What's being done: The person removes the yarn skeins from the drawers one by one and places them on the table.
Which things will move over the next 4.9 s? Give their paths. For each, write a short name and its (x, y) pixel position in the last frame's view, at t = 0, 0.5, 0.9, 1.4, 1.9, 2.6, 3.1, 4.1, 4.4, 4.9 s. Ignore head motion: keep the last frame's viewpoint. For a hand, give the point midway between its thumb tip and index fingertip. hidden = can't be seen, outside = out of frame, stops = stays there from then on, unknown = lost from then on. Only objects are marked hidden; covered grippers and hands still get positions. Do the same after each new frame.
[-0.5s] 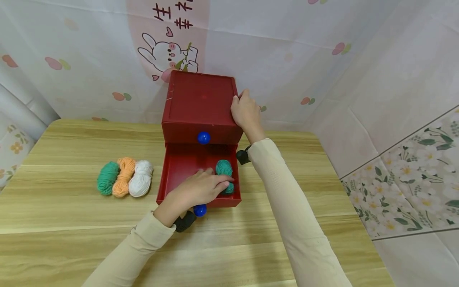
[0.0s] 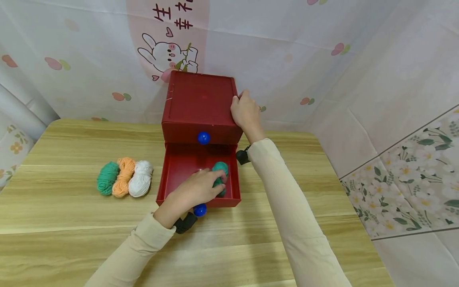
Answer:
teal yarn skein: (220, 178) (212, 174) (198, 170) (162, 167) (112, 164) (82, 172) (90, 177) stops
left hand: (228, 187) (218, 186) (202, 177) (162, 171) (108, 167) (79, 173) (86, 179) (113, 179) (149, 200) (197, 216)

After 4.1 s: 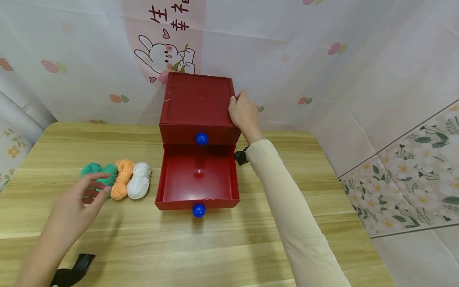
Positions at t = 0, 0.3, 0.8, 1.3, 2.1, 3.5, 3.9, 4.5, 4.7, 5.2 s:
red drawer with blue knob: (199, 180) (199, 180) (199, 180) (198, 180) (199, 173) (200, 164) (200, 160) (200, 157) (200, 156) (200, 153)
left hand: (111, 182) (147, 202) (195, 217) (203, 215) (203, 206) (204, 187) (204, 176) (204, 161) stops

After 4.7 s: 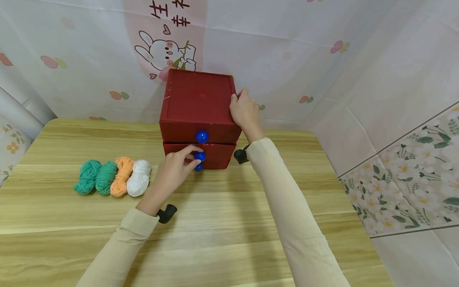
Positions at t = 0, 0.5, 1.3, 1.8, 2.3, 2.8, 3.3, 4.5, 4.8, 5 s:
red drawer with blue knob: (199, 165) (199, 165) (199, 165) (199, 164) (198, 168) (198, 174) (197, 179) (198, 186) stops
left hand: (204, 157) (205, 157) (202, 170) (202, 169) (202, 178) (201, 191) (200, 200) (192, 193) (188, 183) (187, 182)

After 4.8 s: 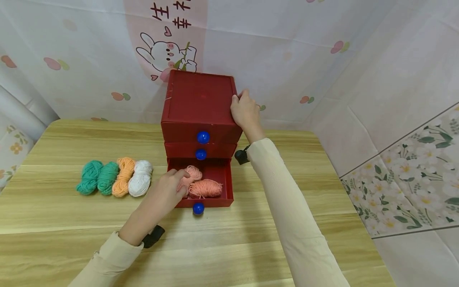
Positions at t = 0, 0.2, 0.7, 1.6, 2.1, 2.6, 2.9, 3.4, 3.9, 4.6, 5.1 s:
pale pink yarn skein: (188, 177) (188, 177) (190, 177) (195, 178) (188, 177) (144, 169) (100, 166) (65, 168) (67, 177) stops
left hand: (189, 183) (188, 183) (191, 182) (195, 178) (188, 175) (143, 167) (99, 163) (61, 166) (62, 173) (105, 156) (191, 182)

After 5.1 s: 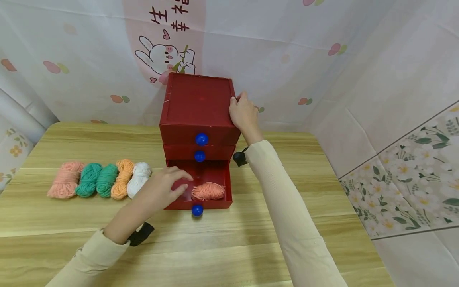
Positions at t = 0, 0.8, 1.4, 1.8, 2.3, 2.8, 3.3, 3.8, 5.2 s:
red drawer with blue knob: (197, 187) (197, 187) (197, 187) (197, 187) (197, 187) (197, 187) (197, 187) (197, 187) (198, 170)
coral yarn skein: (209, 191) (210, 190) (205, 180) (177, 175) (107, 163) (43, 165) (43, 179) (42, 182) (42, 182)
left hand: (190, 184) (213, 190) (206, 181) (177, 176) (105, 164) (36, 166) (40, 178) (181, 211) (204, 181)

